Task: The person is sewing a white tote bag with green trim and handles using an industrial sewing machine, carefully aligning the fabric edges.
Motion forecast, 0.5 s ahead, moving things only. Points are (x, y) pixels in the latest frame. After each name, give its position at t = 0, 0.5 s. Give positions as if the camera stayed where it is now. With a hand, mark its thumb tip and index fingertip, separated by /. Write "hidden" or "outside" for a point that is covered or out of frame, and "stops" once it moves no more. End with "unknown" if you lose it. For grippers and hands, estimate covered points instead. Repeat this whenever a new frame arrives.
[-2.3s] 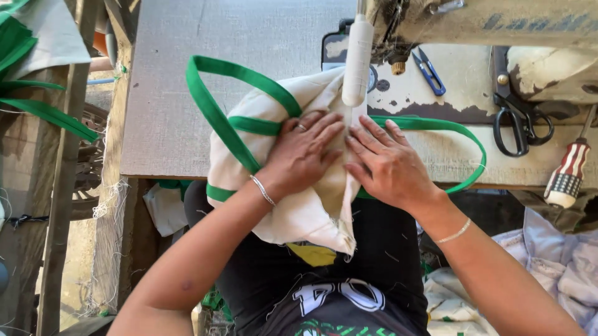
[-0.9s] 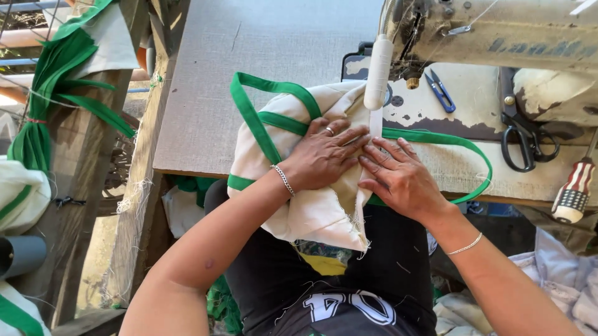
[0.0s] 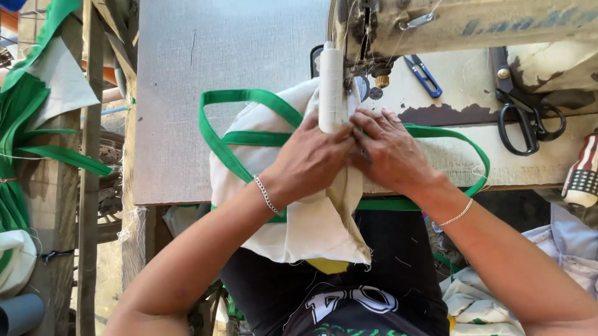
left hand: (339, 144)/(351, 125) (347, 161)/(355, 128)

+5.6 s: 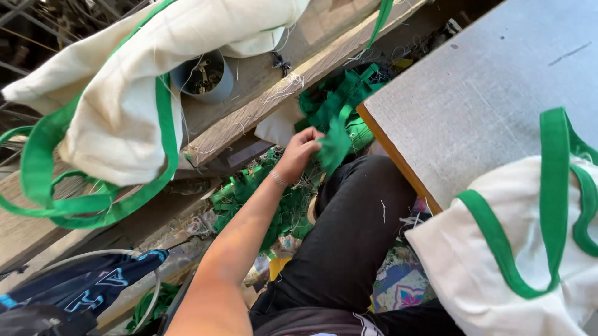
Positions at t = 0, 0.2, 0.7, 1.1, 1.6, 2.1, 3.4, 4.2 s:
white tote bag with green handles: (519, 247) (519, 247) (519, 247) (519, 247) (519, 247) (449, 183) (431, 194) (435, 205)
green zipper panel: (334, 145) (359, 171) outside outside outside outside (557, 310) (569, 318)
left hand: (319, 145)/(317, 145) (349, 158)/(348, 155) outside outside outside outside outside outside
right hand: (485, 323)/(543, 276) outside/(550, 310) outside outside outside outside outside outside

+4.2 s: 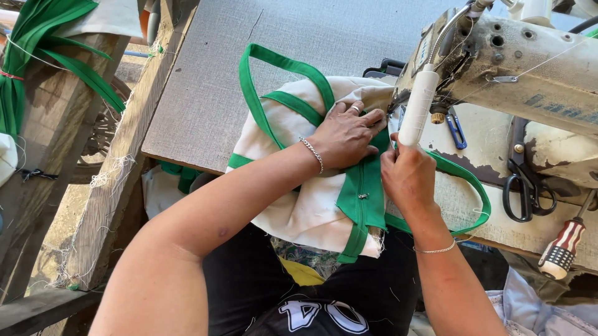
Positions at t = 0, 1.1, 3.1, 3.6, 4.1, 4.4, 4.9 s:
white tote bag with green handles: (304, 168) (302, 163) hidden hidden hidden (382, 152) (312, 135)
green zipper panel: (364, 185) (362, 193) hidden hidden hidden (473, 221) (386, 173)
right hand: (393, 150)/(395, 141) (380, 157)/(384, 146) unknown

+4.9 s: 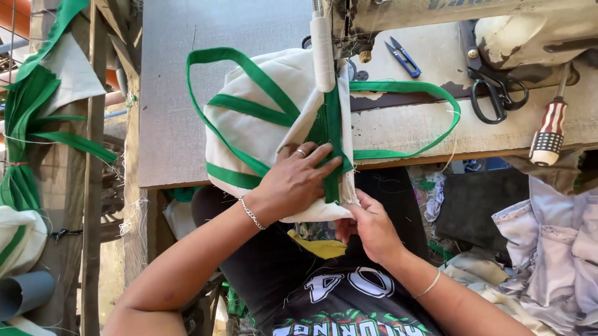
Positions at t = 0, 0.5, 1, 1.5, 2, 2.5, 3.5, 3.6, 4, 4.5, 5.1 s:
green zipper panel: (328, 140) (316, 126) (332, 137) (324, 135) (324, 133) (324, 131) (328, 139) (326, 137) (326, 143) (324, 143) (320, 125)
left hand: (322, 188)/(339, 160) (304, 171)/(317, 149) (320, 186)/(347, 164) (303, 184)/(338, 166) (326, 184)/(342, 179) (360, 184)/(346, 170) (343, 193)/(338, 196) (341, 195)/(341, 193) (340, 212)/(348, 214) (343, 222)/(343, 231) (314, 177)/(324, 156)
right hand: (341, 204)/(337, 194) (361, 176)/(351, 170) (363, 175)/(356, 170) (354, 191)/(349, 177) (352, 195)/(346, 179) (348, 189)/(344, 191) (338, 173)/(342, 188) (337, 173)/(343, 188) (341, 173)/(352, 193) (342, 207)/(334, 199) (326, 209)/(326, 210)

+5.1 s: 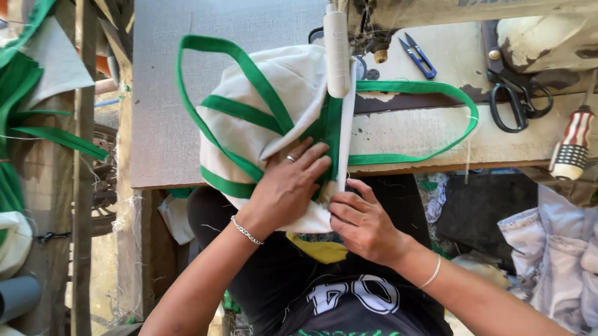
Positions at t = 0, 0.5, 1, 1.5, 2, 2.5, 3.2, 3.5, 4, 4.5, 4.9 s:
green zipper panel: (327, 131) (328, 135) (330, 145) (330, 149) (333, 154) (336, 151) (327, 152) (325, 153) stops
left hand: (318, 186)/(329, 163) (326, 199)/(343, 173) (346, 220)/(353, 208) (332, 255)/(336, 251) (329, 257)/(335, 241) (333, 251)/(327, 213) (307, 255)/(301, 255) (326, 243)/(315, 237) (323, 248)/(323, 248) (325, 241)/(311, 244) (313, 238)/(306, 247)
right hand: (332, 225)/(331, 224) (341, 224)/(338, 222) (344, 223)/(347, 225) (350, 217)/(338, 213) (352, 216)/(353, 217) (343, 219)/(345, 220) (336, 219)/(331, 219) (342, 220)/(341, 221) (334, 210)/(327, 212) (330, 220)/(323, 215) (327, 213)/(323, 215)

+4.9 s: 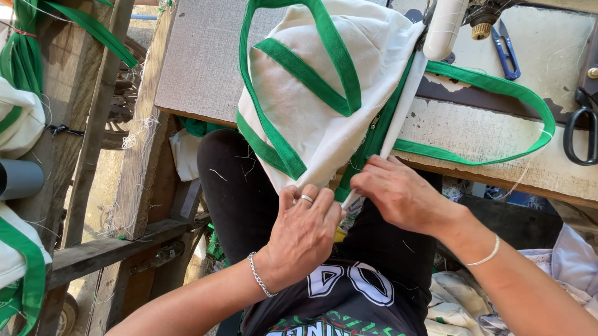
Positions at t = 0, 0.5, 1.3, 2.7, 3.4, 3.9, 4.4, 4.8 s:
white tote bag with green handles: (325, 98) (329, 94) (340, 95) (328, 102) (338, 109) (343, 104) (335, 102) (339, 99)
green zipper panel: (378, 126) (376, 139) (396, 109) (386, 119) (386, 138) (391, 122) stops
left hand: (341, 207)/(329, 215) (365, 207)/(354, 217) (382, 177)/(398, 152) (376, 189)/(398, 156) (355, 38)/(349, 34) outside (392, 126)/(413, 85) (397, 123)/(410, 89)
right hand: (360, 188)/(356, 189) (366, 210)/(361, 208) (379, 214)/(368, 203) (391, 134)/(403, 98) (391, 137)/(402, 97) (397, 135)/(407, 97) (389, 139)/(404, 96) (390, 133)/(401, 94)

